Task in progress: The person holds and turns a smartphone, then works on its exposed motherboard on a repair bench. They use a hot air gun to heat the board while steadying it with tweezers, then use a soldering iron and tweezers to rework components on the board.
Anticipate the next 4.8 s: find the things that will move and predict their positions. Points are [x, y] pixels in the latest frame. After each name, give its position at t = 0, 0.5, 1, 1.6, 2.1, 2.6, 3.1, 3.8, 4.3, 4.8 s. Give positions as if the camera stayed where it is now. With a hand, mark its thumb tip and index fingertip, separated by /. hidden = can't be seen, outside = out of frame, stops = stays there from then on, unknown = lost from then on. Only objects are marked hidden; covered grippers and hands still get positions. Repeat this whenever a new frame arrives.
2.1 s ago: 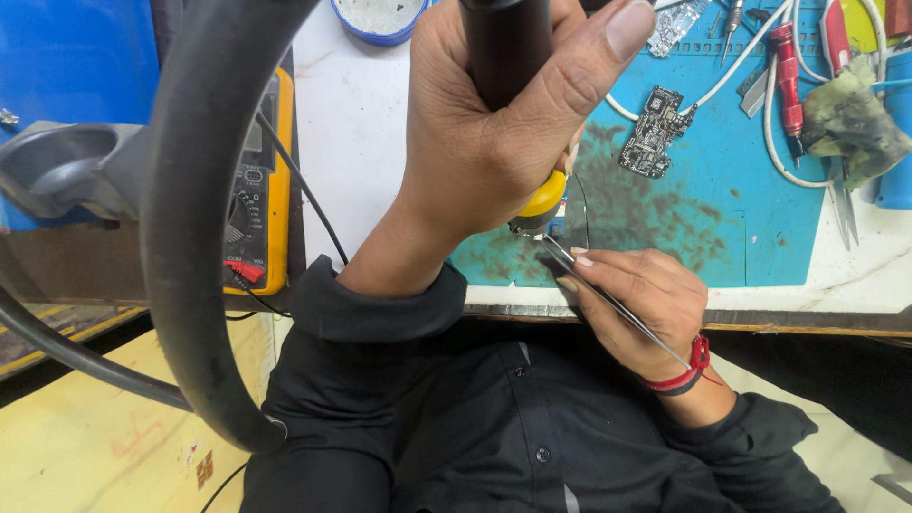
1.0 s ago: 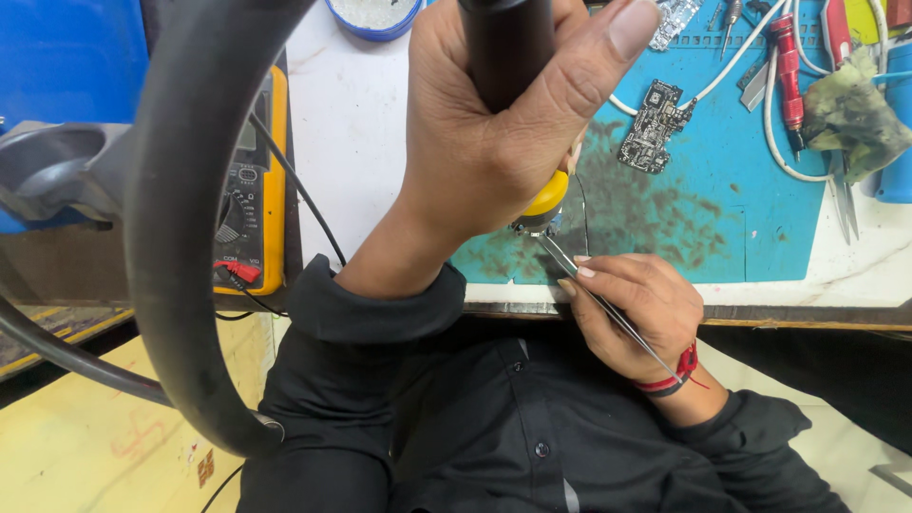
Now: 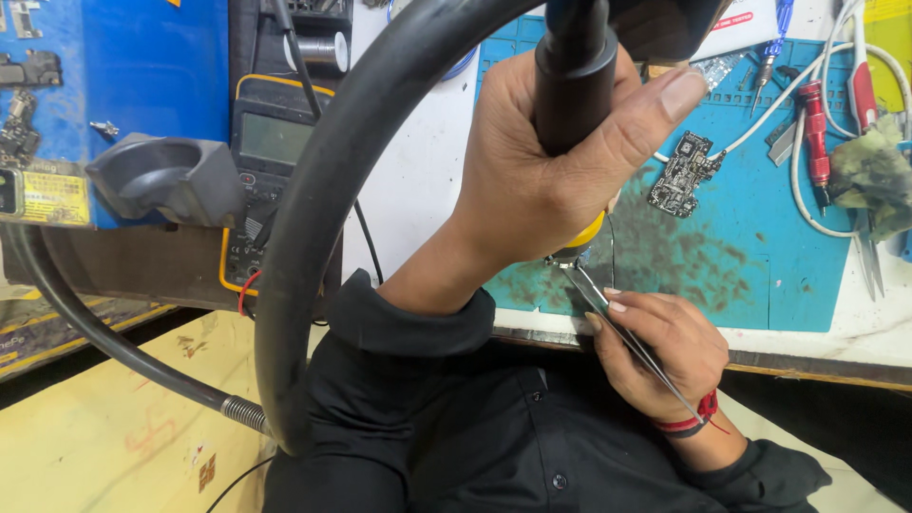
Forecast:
hot air gun with yellow collar: [584, 229] [583, 228] [585, 229] [581, 225] [577, 222] [569, 220] [577, 223] [578, 226] [484, 290] [331, 398]
metal tweezers: [631, 342] [619, 346] [612, 348] [611, 346] [605, 344] [608, 352] [626, 345] [614, 344] [624, 349] [672, 297]
left hand: [686, 97]/[596, 178] [695, 80]/[598, 165] [696, 78]/[596, 175] [685, 80]/[644, 146] [669, 84]/[625, 159] [643, 77]/[635, 131] [659, 85]/[638, 144] [657, 100]/[670, 113] [356, 260]/[370, 276] outside/[174, 509]
right hand: [598, 314]/[615, 307] [589, 326]/[598, 312] [583, 327]/[590, 315] [581, 323]/[589, 312] [583, 320]/[585, 314] [597, 321]/[589, 317] [598, 311]/[612, 305] [588, 311]/[594, 300] [598, 315]/[607, 310] [620, 257]/[641, 243]

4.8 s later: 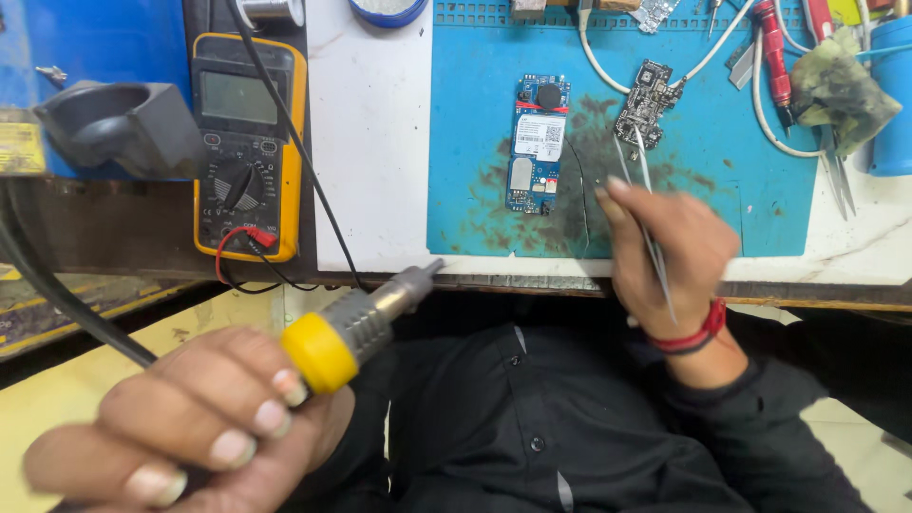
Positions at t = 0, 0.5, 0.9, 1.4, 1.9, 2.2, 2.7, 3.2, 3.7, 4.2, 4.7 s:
hot air gun with yellow collar: [316, 353] [335, 341] [354, 273] [344, 287] [532, 189] [532, 175] [540, 171] [540, 173] [538, 174] [481, 126] [543, 193]
metal tweezers: [650, 235] [630, 155] [542, 198] [560, 194] [633, 247] [613, 260] [612, 261] [613, 262] [614, 262] [628, 260] [636, 258]
blue circuit board with white label: [539, 144] [539, 144] [484, 134] [482, 148] hidden hidden hidden hidden hidden hidden hidden
left hand: [115, 506]/[165, 460] [118, 499]/[172, 439] [117, 471]/[192, 376] [111, 457]/[174, 377] [521, 105]/[476, 147] [546, 73]/[500, 125] [544, 73]/[498, 130] [541, 73]/[495, 130] [541, 75]/[501, 128] [580, 79]/[542, 132] [534, 128]/[500, 166]
right hand: [597, 203]/[615, 184] [588, 150]/[594, 86] [516, 194]/[519, 168] [538, 185]/[538, 164] [606, 245]/[619, 216] [583, 245]/[595, 225] [579, 246]/[592, 227] [579, 245]/[590, 230] [582, 245]/[594, 231] [592, 237]/[602, 225] [599, 237]/[611, 226]

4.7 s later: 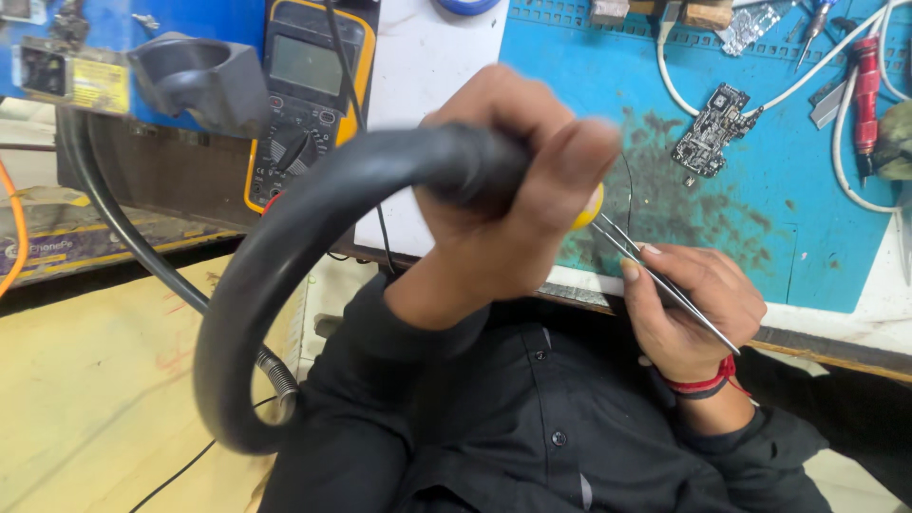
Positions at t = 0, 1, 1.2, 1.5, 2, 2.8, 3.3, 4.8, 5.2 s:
hot air gun with yellow collar: [586, 208] [215, 54] [194, 43] [154, 16] [555, 217] [597, 184] [596, 185] stops
metal tweezers: [667, 285] [655, 276] [648, 280] [646, 278] [645, 276] [647, 283] stops
left hand: [590, 142]/[547, 173] [202, 199]/[263, 170] [159, 193]/[200, 151] [212, 234]/[145, 171] [537, 233]/[485, 201] [652, 68]/[580, 129] [645, 71]/[575, 131] [633, 68]/[575, 125] [629, 66]/[573, 129]
right hand: [632, 258]/[648, 249] [624, 256]/[640, 245] [617, 260]/[634, 251] [616, 259]/[633, 249] [616, 259]/[635, 242] [617, 259]/[632, 247] stops

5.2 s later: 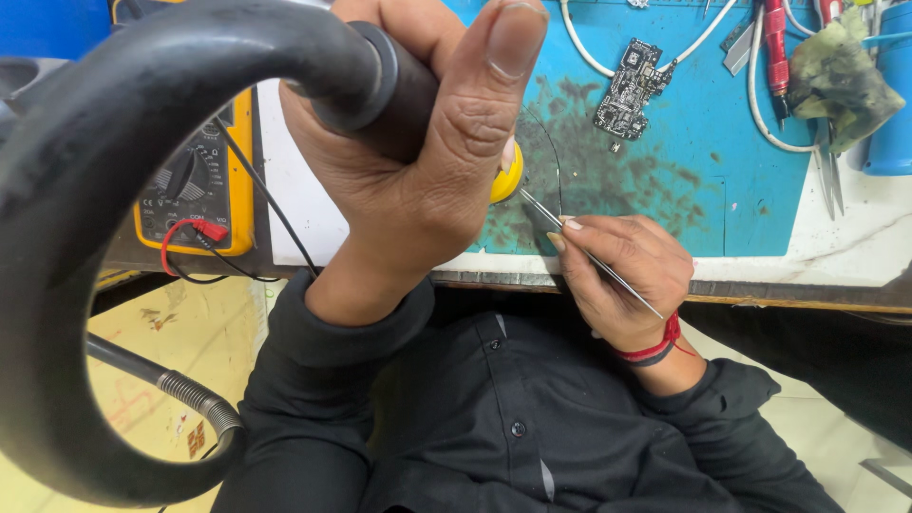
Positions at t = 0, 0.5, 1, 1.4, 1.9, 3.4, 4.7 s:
hot air gun with yellow collar: [506, 177] [507, 176] [509, 176] [512, 174] [515, 174] outside outside
metal tweezers: [591, 255] [591, 255] [590, 254] [591, 256] [586, 256] [603, 267] [636, 244]
blue circuit board with white label: [469, 128] [469, 128] [469, 128] [469, 128] [469, 128] [469, 128] [484, 147]
left hand: [522, 39]/[478, 115] [522, 47]/[475, 117] [526, 46]/[481, 120] [532, 50]/[484, 123] [537, 64]/[487, 128] outside/[48, 304] [462, 179]/[490, 93]
right hand: [561, 236]/[570, 225] [560, 236]/[570, 225] [560, 235]/[570, 223] [559, 238]/[571, 224] [557, 238]/[570, 226] [568, 240]/[586, 239] [610, 224]/[632, 217]

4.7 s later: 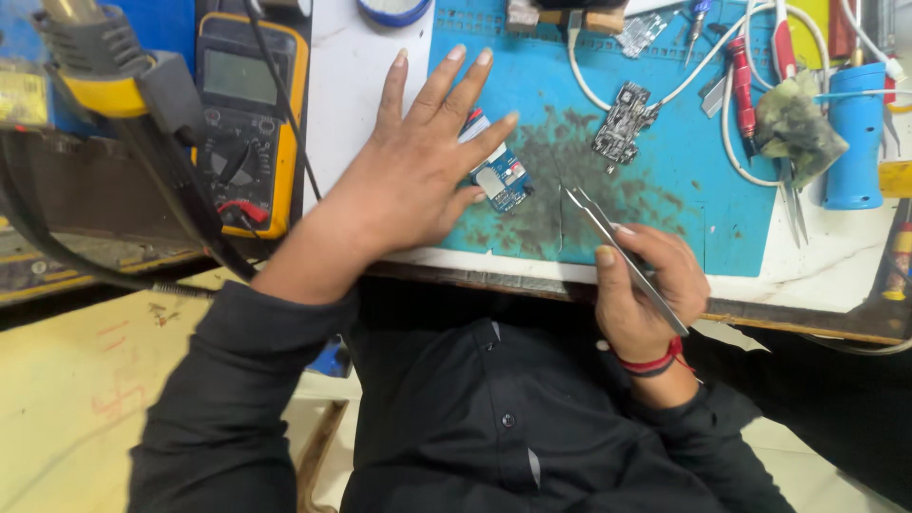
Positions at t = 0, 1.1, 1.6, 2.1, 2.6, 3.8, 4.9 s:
metal tweezers: [627, 262] [552, 169] [619, 227] [639, 176] [618, 220] [219, 377] [426, 154]
black circuit board: [624, 124] [510, 174] [511, 161] [511, 161] [504, 185] [524, 175] [526, 149]
gray soldering iron: hidden outside outside outside outside outside [666, 177]
right hand: [604, 243]/[624, 237] [524, 177]/[538, 149] [553, 244]/[599, 205] [590, 177]/[640, 137] [600, 217]/[622, 181] outside [633, 229]/[670, 180]

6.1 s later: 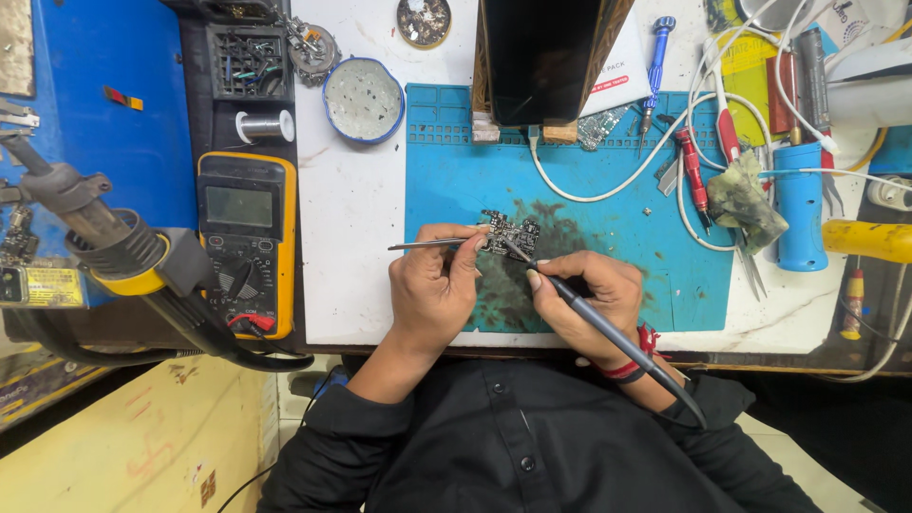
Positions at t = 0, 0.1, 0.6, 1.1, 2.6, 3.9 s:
right hand: [537, 273]/[544, 266] [538, 272]/[545, 265] [538, 271]/[544, 262] [542, 264]/[554, 250] [521, 276]/[540, 262] [528, 274]/[545, 263]

